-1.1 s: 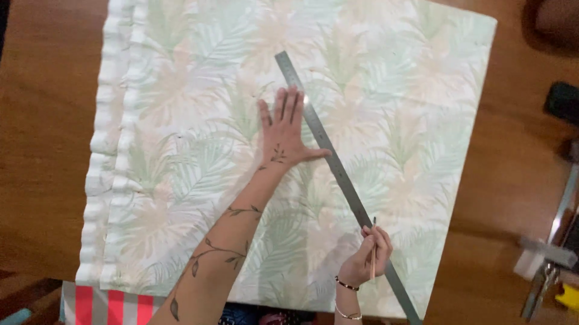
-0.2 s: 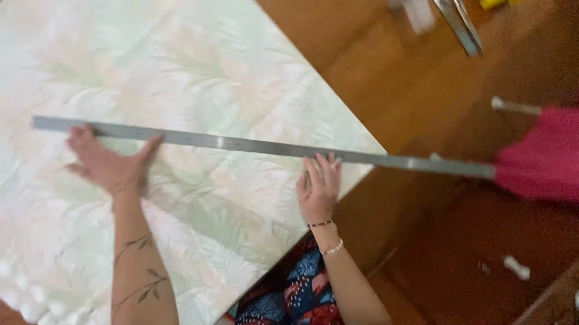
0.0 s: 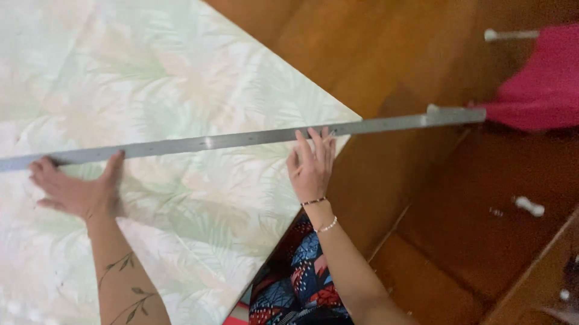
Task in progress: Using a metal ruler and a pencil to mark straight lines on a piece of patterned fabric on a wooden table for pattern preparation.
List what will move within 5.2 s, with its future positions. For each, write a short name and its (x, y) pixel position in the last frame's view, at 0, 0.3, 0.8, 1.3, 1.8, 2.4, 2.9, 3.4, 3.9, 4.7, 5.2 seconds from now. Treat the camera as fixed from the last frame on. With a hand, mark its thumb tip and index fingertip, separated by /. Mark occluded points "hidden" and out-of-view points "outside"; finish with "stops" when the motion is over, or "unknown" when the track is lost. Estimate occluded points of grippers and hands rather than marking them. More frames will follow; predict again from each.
long metal ruler: (233, 140) (252, 139) (259, 138) (259, 137) (259, 137) (258, 138) (259, 139) (248, 137) (226, 142) (80, 165) (72, 167)
thin wooden pencil: (318, 147) (317, 151) (318, 147) (316, 151) (318, 147) (318, 146) (319, 146) hidden hidden outside outside
left hand: (117, 153)/(41, 162) (118, 154)/(44, 162) (117, 154)/(45, 162) (119, 154)/(46, 161) (120, 153)/(47, 161) (119, 154)/(46, 160) (120, 156)/(47, 160) (119, 153)/(40, 162) (115, 156)/(34, 164) (122, 163)/(33, 167) (112, 162)/(31, 169)
right hand: (293, 149)/(295, 134) (299, 148)/(299, 133) (301, 148)/(300, 131) (300, 148)/(301, 130) (299, 148)/(300, 130) (299, 147)/(300, 130) (299, 147)/(301, 131) (298, 147)/(299, 130) (288, 152)/(276, 141) outside outside

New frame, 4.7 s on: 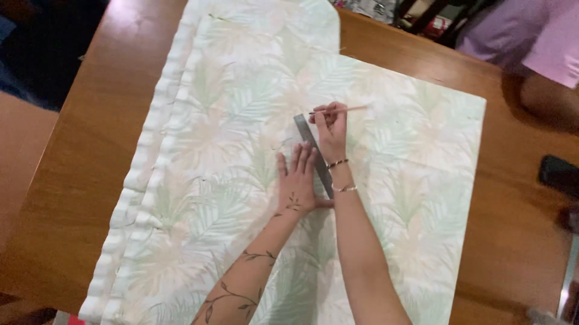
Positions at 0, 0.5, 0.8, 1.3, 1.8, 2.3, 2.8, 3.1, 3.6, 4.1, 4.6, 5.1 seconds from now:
long metal ruler: (326, 179) (324, 175) (324, 175) (325, 177) (324, 176) (324, 177) (353, 242) (357, 264) (346, 275) (346, 277) stops
thin wooden pencil: (338, 110) (326, 97) (325, 97) (324, 97) (323, 97) (340, 101) (356, 273) (360, 303) (345, 309) (345, 311) stops
left hand: (335, 207)/(315, 148) (338, 205)/(313, 146) (336, 205)/(314, 146) (335, 204)/(313, 147) (336, 203)/(313, 146) (338, 205)/(313, 147) (338, 203)/(310, 147) (330, 208)/(301, 154) (316, 215)/(285, 161) stops
right hand: (320, 111)/(325, 108) (309, 104)/(311, 104) (309, 105)/(311, 105) (307, 104)/(310, 104) (306, 105)/(309, 105) (318, 101)/(323, 101) (365, 247)/(361, 241) (355, 285)/(362, 275) (347, 296)/(348, 281) (347, 297)/(348, 282) stops

